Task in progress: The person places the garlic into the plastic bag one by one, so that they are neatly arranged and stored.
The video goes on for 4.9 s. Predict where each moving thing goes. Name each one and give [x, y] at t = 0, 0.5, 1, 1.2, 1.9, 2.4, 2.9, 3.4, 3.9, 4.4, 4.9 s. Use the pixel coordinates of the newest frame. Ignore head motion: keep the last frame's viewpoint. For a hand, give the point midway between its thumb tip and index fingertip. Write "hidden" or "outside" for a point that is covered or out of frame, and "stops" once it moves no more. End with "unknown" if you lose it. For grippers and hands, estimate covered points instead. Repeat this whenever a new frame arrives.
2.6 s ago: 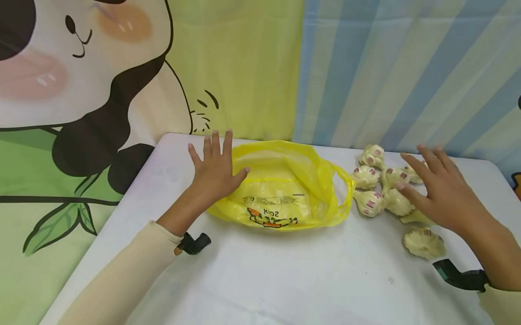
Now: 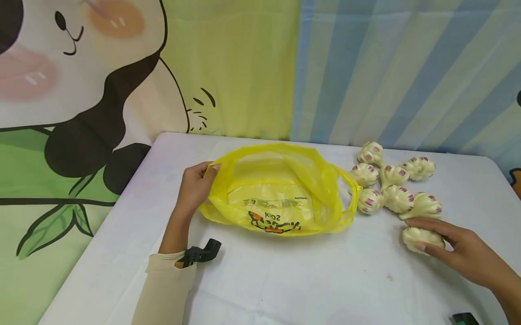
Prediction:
white garlic bulb: [422, 239] [418, 225] [403, 197] [393, 186] [344, 157] [312, 154] [287, 163] [281, 174] [279, 182] [278, 188] [281, 188]
right hand: [410, 234] [411, 222] [397, 193] [389, 183] [338, 154] [303, 152] [277, 162] [269, 174] [268, 182] [268, 188] [270, 180]

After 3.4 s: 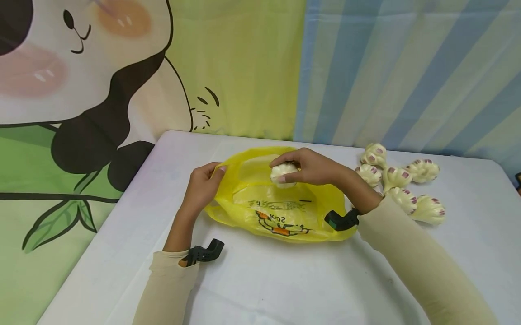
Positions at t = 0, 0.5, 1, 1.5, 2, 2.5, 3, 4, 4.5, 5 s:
white garlic bulb: [284, 174] [283, 182] [281, 188] stops
right hand: [273, 174] [271, 182] [271, 188] [274, 180] [294, 179] [314, 182] [342, 179] [374, 193] [366, 197] [360, 201]

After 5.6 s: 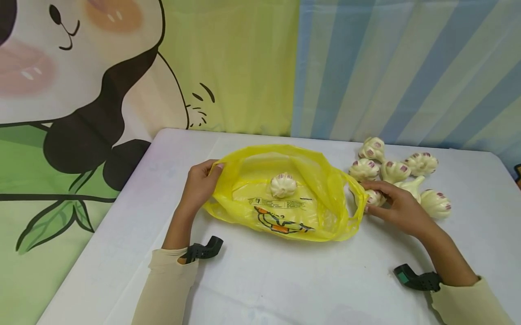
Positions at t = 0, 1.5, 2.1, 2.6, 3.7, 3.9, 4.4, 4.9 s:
white garlic bulb: [373, 198] [378, 180] [374, 167] [359, 161] [302, 167] [293, 167] [285, 169] [280, 171]
right hand: [362, 198] [374, 178] [372, 166] [355, 160] [293, 169] [286, 169] [275, 171] [270, 172]

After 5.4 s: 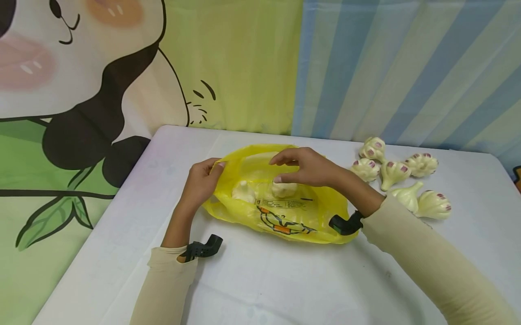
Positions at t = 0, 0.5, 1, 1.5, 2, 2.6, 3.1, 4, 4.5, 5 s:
white garlic bulb: [405, 199] [405, 199] [405, 199] [405, 199] [405, 199] [405, 199] [405, 199] [405, 199] [405, 199] [392, 199]
right hand: [271, 172] [269, 179] [282, 178] [312, 173] [336, 167] [363, 173] [393, 168] [422, 167] [403, 170] [388, 180]

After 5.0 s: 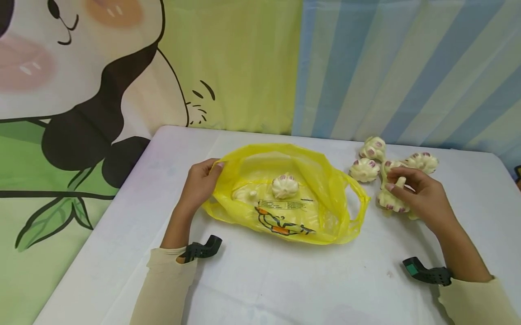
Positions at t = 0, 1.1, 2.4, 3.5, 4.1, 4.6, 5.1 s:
white garlic bulb: [392, 199] [389, 200] [385, 176] [351, 151] [327, 154] [305, 162] [299, 170]
right hand: [389, 180] [383, 192] [378, 166] [343, 143] [315, 145] [294, 157] [284, 167]

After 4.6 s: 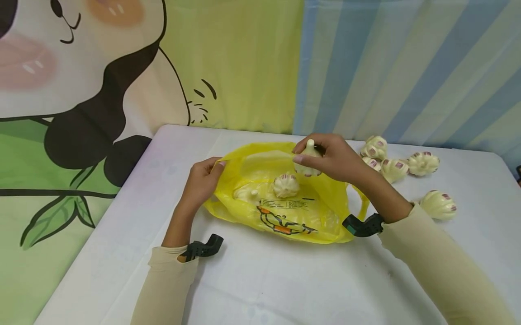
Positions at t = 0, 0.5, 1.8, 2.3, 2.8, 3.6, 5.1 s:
white garlic bulb: [308, 162] [301, 170] [305, 180] stops
right hand: [296, 157] [286, 167] [297, 158] [307, 147] [324, 147] [360, 150] [360, 169]

